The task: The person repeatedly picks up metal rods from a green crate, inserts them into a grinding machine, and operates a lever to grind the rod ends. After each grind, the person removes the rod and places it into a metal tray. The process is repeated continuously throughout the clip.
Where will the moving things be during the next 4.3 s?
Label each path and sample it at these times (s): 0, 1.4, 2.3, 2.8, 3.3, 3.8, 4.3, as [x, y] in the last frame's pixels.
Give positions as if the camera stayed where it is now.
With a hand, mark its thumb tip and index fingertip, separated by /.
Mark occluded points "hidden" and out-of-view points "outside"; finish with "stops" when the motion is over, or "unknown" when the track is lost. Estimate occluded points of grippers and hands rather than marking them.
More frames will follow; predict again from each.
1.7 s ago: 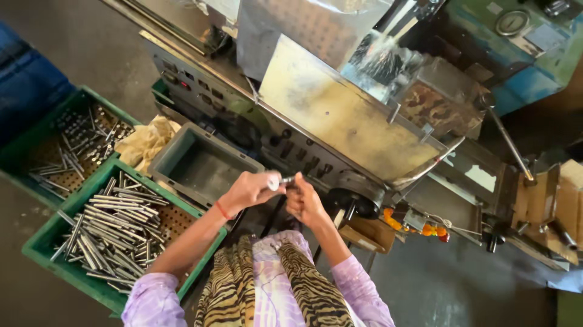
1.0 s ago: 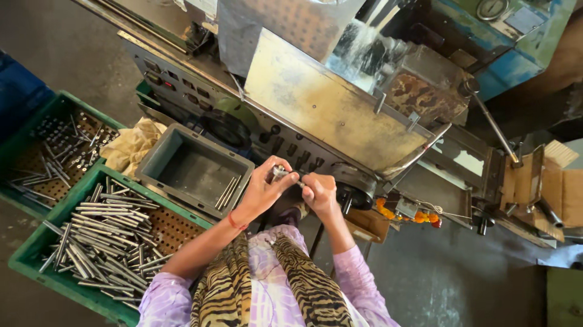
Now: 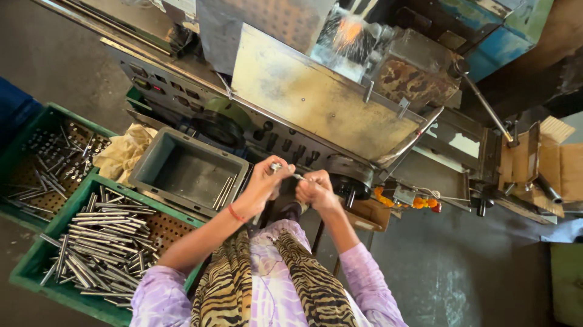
steel rod: [262, 205] [267, 149] [333, 68] [332, 71] [329, 70] [329, 68] [332, 61]
ring-shaped metal drive clamp: [276, 167] [269, 112] hidden hidden hidden hidden [324, 33]
small metal key wrench: [301, 178] [380, 143] hidden hidden hidden hidden hidden
long steel lever: [487, 107] [487, 107] [473, 121] stops
left hand: [291, 168]/[286, 172] [269, 108]/[264, 117] [339, 26]/[325, 30] [337, 30]/[329, 31] [332, 31]/[328, 32] [332, 31]/[327, 30] [340, 37]/[332, 27]
right hand: [304, 183]/[316, 194] [373, 137]/[376, 145] [497, 135]/[489, 153] [501, 139]/[491, 157] stops

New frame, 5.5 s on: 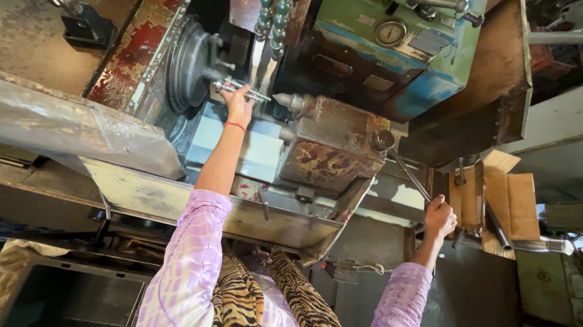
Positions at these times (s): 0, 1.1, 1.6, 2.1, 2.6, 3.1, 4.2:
steel rod: [237, 93] [233, 127] [148, 229] [98, 288] [70, 318] [139, 298] outside
ring-shaped metal drive clamp: [219, 86] [219, 92] [153, 222] [109, 272] [89, 295] [131, 246] [206, 267]
left hand: [250, 81]/[228, 71] [237, 96]/[235, 104] [167, 217]/[150, 218] [122, 253]/[121, 275] [96, 271]/[101, 291] [148, 281]/[149, 276] [98, 325]/[102, 316]
right hand: [441, 191]/[436, 202] [354, 271]/[348, 279] [319, 248]/[316, 243] [145, 253]/[146, 265] [112, 277]/[112, 270] [164, 250]/[165, 241] [226, 276]/[229, 267]

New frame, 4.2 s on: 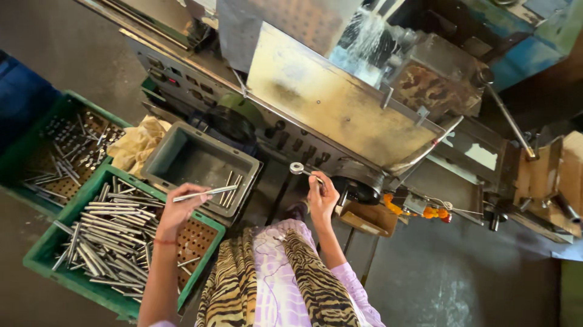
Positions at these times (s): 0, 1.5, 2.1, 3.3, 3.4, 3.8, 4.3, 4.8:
steel rod: [206, 193] [286, 169] [274, 191] [285, 209] [282, 206] [278, 207] [204, 189] [283, 130]
ring-shaped metal drive clamp: [297, 168] [291, 166] [292, 159] [297, 170] [296, 168] [292, 172] [194, 168] [299, 103]
small metal key wrench: hidden [308, 170] [311, 172] [321, 181] [321, 179] [312, 184] [334, 207] [390, 159]
left hand: [204, 195]/[206, 190] [300, 171]/[294, 159] [305, 164]/[300, 163] [313, 170]/[306, 173] [312, 169]/[305, 172] [302, 175]/[297, 176] [192, 157]/[192, 167] [306, 109]/[307, 105]
right hand: [312, 179]/[313, 175] [314, 169]/[306, 167] [311, 172]/[315, 172] [325, 187]/[342, 196] [323, 184]/[336, 196] [310, 191]/[321, 201] [326, 202]/[334, 213] [383, 149]/[389, 162]

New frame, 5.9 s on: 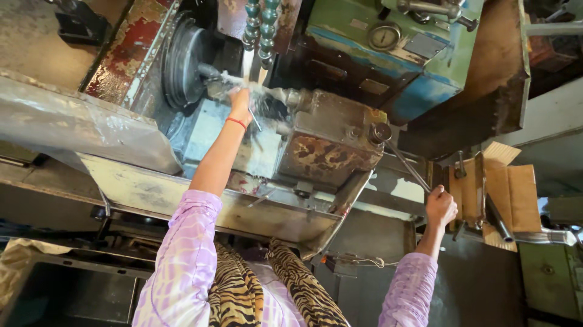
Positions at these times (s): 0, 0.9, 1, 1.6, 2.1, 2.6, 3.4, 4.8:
steel rod: hidden [249, 85] [248, 85] [257, 89] [246, 95] [241, 89] [167, 189] [85, 297]
steel rod: [253, 118] [253, 114] [253, 109] [267, 90] [253, 92] [250, 86] [246, 82] hidden
ring-shaped metal drive clamp: hidden [225, 77] [225, 78] [237, 72] [226, 84] [218, 84] [172, 181] [104, 271]
ring-shaped metal drive clamp: hidden hidden hidden [250, 71] [234, 82] [227, 79] [226, 77] hidden
long steel lever: [409, 168] [410, 168] [407, 171] [410, 167] [409, 167] [408, 167] [416, 178] [416, 178]
left hand: [251, 81]/[243, 77] [247, 78]/[242, 70] [248, 78]/[240, 69] [259, 71]/[249, 65] [249, 75]/[235, 71] [242, 70]/[226, 67] [190, 177]/[183, 189] [113, 264]/[120, 264]
right hand: [442, 179]/[438, 190] [441, 181]/[439, 192] [439, 184]/[436, 195] [445, 182]/[439, 193] [445, 180]/[441, 193] [437, 182]/[438, 193] [349, 264]/[348, 260] [124, 260]/[124, 253]

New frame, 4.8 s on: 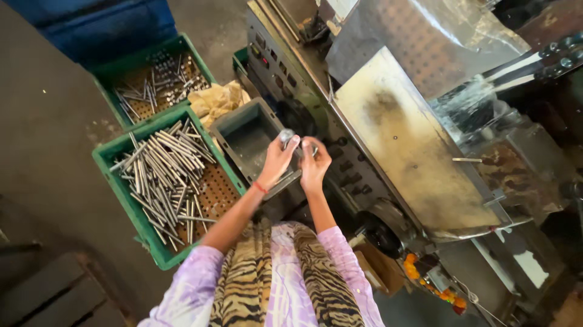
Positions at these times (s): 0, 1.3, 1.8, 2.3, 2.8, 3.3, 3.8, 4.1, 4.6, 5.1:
steel rod: [285, 140] [243, 162] stops
steel rod: hidden hidden [303, 190] [322, 183] [299, 193] [307, 195] [315, 198] [311, 200] [345, 195] [327, 211]
ring-shaped metal drive clamp: [287, 137] [339, 177] [319, 162] [326, 181] [332, 171] [276, 162] [341, 172] [342, 173] [350, 195] [360, 196]
small metal key wrench: hidden hidden [344, 182] [344, 185] [345, 188] [350, 191] [356, 194] [358, 196] [368, 211] [367, 225]
left hand: [298, 137]/[296, 141] [221, 167]/[218, 167] [326, 169]/[326, 159] [333, 190]/[331, 180] [343, 179]/[338, 179] [322, 172]/[314, 171] [348, 175]/[351, 176] [350, 178]/[347, 181] [364, 210]/[361, 200] [366, 213]/[364, 206]
right hand: [308, 139]/[309, 136] [351, 192]/[352, 187] [339, 177]/[337, 172] [348, 191]/[340, 190] [339, 190]/[346, 191] [430, 231]/[431, 224] [359, 201]/[360, 200] [356, 199]/[362, 201] [363, 218]/[369, 216] [356, 236]/[363, 244]

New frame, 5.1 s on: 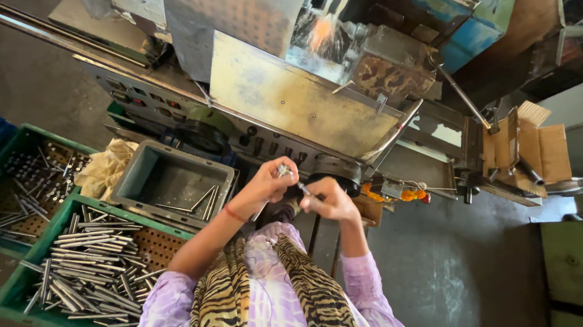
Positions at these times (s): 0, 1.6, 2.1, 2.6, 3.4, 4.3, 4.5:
steel rod: [265, 202] [275, 153] [317, 82] [310, 65] [311, 61] [318, 44] [318, 49]
ring-shaped metal drive clamp: [283, 171] [283, 118] hidden hidden hidden [303, 32] [304, 35]
long steel lever: [465, 98] [465, 98] [465, 98] [446, 118] [444, 124] [447, 119] [447, 119]
left hand: [297, 181]/[293, 176] [290, 117]/[287, 118] [328, 46]/[322, 50] [315, 32]/[305, 32] [312, 31]/[303, 26] [316, 27]/[304, 24] [317, 30]/[306, 30]

